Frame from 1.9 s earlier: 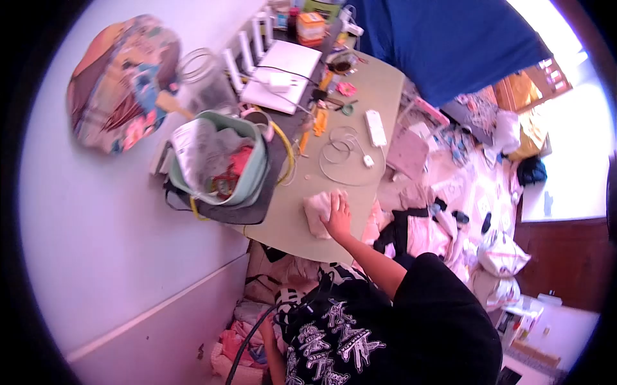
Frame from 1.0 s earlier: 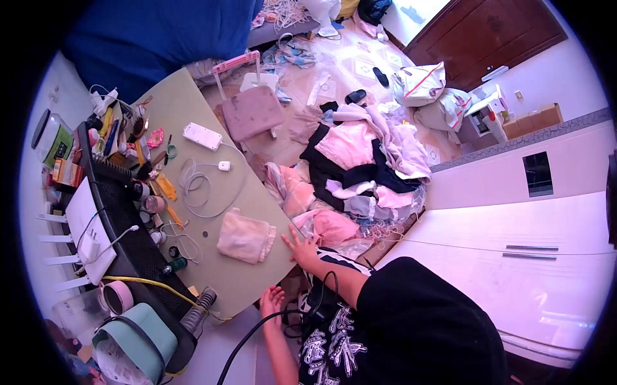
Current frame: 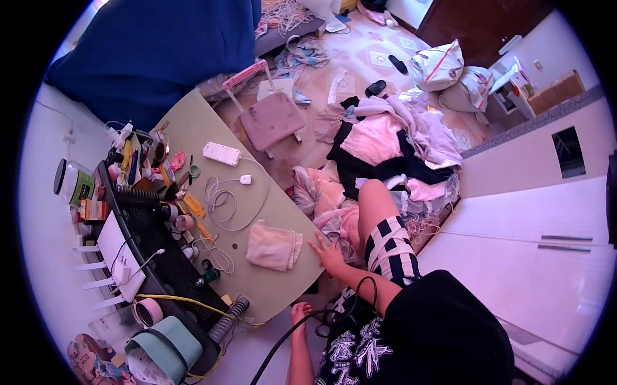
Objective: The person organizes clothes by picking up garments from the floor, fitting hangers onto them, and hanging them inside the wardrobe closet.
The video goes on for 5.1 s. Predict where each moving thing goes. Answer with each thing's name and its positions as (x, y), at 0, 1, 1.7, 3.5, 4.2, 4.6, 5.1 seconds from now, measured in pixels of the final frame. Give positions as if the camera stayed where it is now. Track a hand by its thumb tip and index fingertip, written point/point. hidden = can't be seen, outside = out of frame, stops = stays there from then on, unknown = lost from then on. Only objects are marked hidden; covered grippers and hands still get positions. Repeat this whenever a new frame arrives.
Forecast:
folded pale pink cloth: (274, 246) (274, 239) (341, 57) hidden (428, 21) (417, 14) (405, 10)
left hand: (300, 300)/(304, 300) (264, 241)/(256, 252) (335, 47)/(326, 43) (454, 19)/(457, 21) (434, 22)/(437, 24) (423, 14)/(424, 14) (409, 9)/(410, 10)
right hand: (324, 261)/(309, 238) (381, 160)/(380, 162) (430, 102)/(429, 105) (418, 44)/(416, 46) (385, 15)/(382, 17) (386, 30)/(384, 33) (407, 43)/(406, 43)

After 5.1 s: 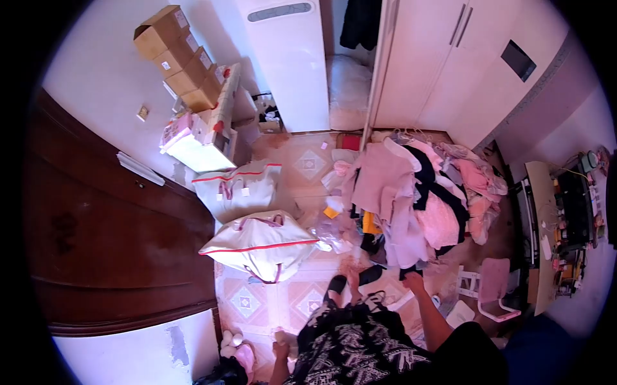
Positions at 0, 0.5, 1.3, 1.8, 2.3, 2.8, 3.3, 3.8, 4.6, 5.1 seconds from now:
folded pale pink cloth: (287, 344) (286, 302) (303, 327) (304, 272) (296, 265) (297, 267) (264, 230) (179, 117) stops
white wardrobe door with oval inset: (287, 43) (287, 43) (287, 43) (287, 43) (287, 43) (287, 43) (287, 43) (287, 43) (280, 15) (235, 11)
left hand: (287, 341)/(279, 340) (279, 298)/(270, 295) (302, 325)/(295, 322) (302, 267)/(296, 265) (294, 261)/(285, 258) (297, 266)/(290, 265) (257, 225)/(255, 228) (172, 123)/(172, 127) (253, 26)/(249, 21) (242, 2)/(229, 2)
right hand: (405, 275)/(404, 276) (402, 310)/(401, 311) (413, 297)/(415, 298) (422, 282)/(421, 281) (413, 295)/(412, 298) (411, 277)/(411, 279) (376, 177)/(373, 180) (319, 31)/(326, 28) (307, 33)/(311, 24) (356, 137)/(356, 138)

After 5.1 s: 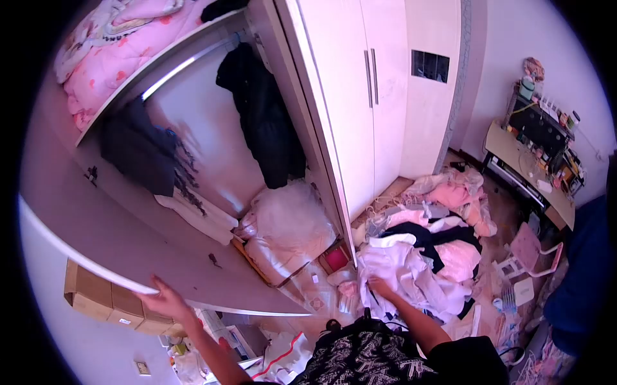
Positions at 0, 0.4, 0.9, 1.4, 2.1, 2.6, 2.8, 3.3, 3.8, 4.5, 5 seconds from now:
pale pink collared jacket: (390, 269) (390, 269) (390, 269) (390, 269) (386, 271) (422, 305) (453, 312) (442, 290) (437, 266) (439, 280) (413, 282)
blue clothes hanger: hidden hidden hidden hidden (371, 237) hidden hidden hidden (438, 249) (434, 267) (445, 286)
white wardrobe door with oval inset: (145, 245) (203, 293) stops
wardrobe door with crackle trim and dark square: (313, 116) (313, 116) (362, 154) (345, 169) (318, 215) (373, 161) (406, 159) (397, 136) stops

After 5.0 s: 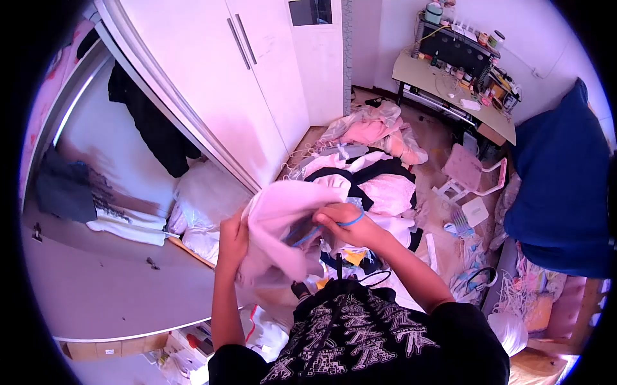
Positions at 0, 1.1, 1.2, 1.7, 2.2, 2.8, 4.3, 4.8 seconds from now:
pale pink collared jacket: (284, 229) (308, 235) (311, 239) (293, 226) (304, 224) (339, 212) (200, 228) (218, 209)
blue clothes hanger: (328, 226) (401, 152) (386, 165) (347, 189) (323, 162) (303, 142) (219, 184) (236, 182)
left hand: (247, 214)/(252, 206) (243, 223)/(264, 221) (245, 226)/(267, 223) (263, 241)/(246, 221) (252, 225)/(247, 228) (261, 201)/(260, 200) (179, 234)/(173, 234) (180, 226)/(172, 225)
right hand: (320, 213)/(325, 218) (429, 144)/(416, 146) (421, 155)/(406, 143) (330, 162)/(329, 144) (340, 127)/(323, 127) (284, 133)/(275, 120) (298, 181)/(296, 180) (290, 114)/(282, 120)

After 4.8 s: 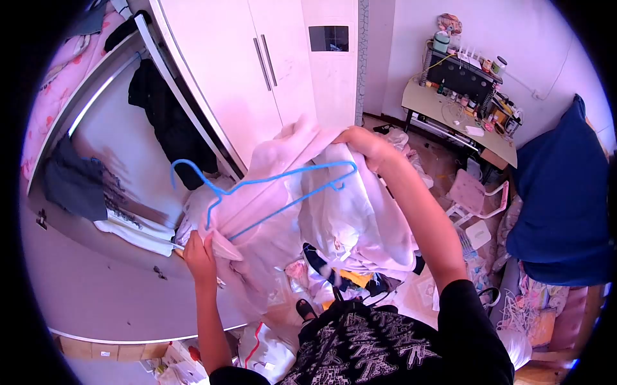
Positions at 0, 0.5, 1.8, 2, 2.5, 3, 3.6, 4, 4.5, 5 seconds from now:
pale pink collared jacket: (304, 207) (297, 206) (311, 210) (302, 215) (338, 223) (324, 244) (291, 248) (293, 254) (282, 263) (272, 268)
blue clothes hanger: (260, 197) (275, 191) (288, 200) (295, 209) (281, 192) (323, 236) (305, 232) (291, 236) (293, 245) (223, 214)
left hand: (210, 233)/(200, 232) (230, 222)/(222, 226) (258, 235)/(248, 234) (284, 237)/(275, 240) (299, 238)/(294, 246) (293, 243)/(281, 250) (242, 235)/(242, 226) (236, 254)/(235, 250) (202, 256)/(210, 260) (263, 248)/(273, 239)
right hand: (331, 137)/(320, 142) (342, 145)/(345, 129) (351, 152)/(354, 139) (320, 173)/(320, 161) (296, 227)/(303, 217) (348, 232)/(353, 219) (325, 231)/(337, 226) (315, 228)/(331, 220) (321, 227)/(334, 219) (276, 236)/(283, 231)

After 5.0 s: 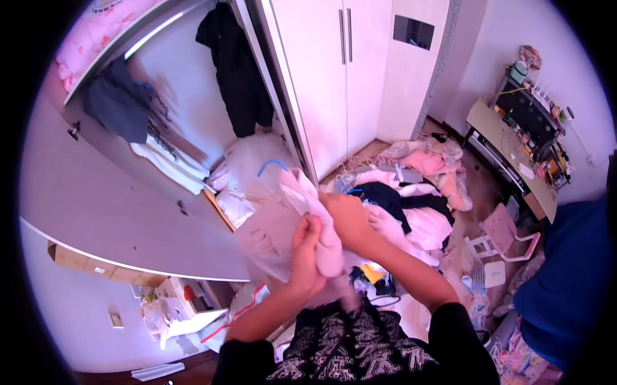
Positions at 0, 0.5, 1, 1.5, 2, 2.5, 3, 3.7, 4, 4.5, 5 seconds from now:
pale pink collared jacket: (299, 236) (248, 225) (228, 221) (214, 157) (212, 89) (213, 58) (226, 58) (226, 66) (226, 66) (226, 66) hidden
blue clothes hanger: (274, 167) (215, 209) (177, 192) (168, 120) (173, 50) (191, 16) (202, 26) hidden hidden hidden hidden
left hand: (307, 214)/(318, 208) (188, 238)/(179, 235) (159, 217)/(154, 213) (151, 166)/(140, 160) (170, 121)/(168, 119) (170, 145)/(172, 144) (174, 142)/(178, 143) (211, 158)/(214, 157) (273, 187)/(278, 190) (269, 239)/(266, 240) (340, 232)/(339, 230)
right hand: (320, 206)/(328, 203) (236, 202)/(239, 182) (214, 190)/(221, 186) (193, 119)/(198, 122) (191, 52)/(193, 56) (200, 28)/(205, 29) (215, 18)/(224, 16) (260, 194)/(263, 193) (349, 335)/(351, 334) (305, 337)/(304, 337) (308, 286)/(312, 290)

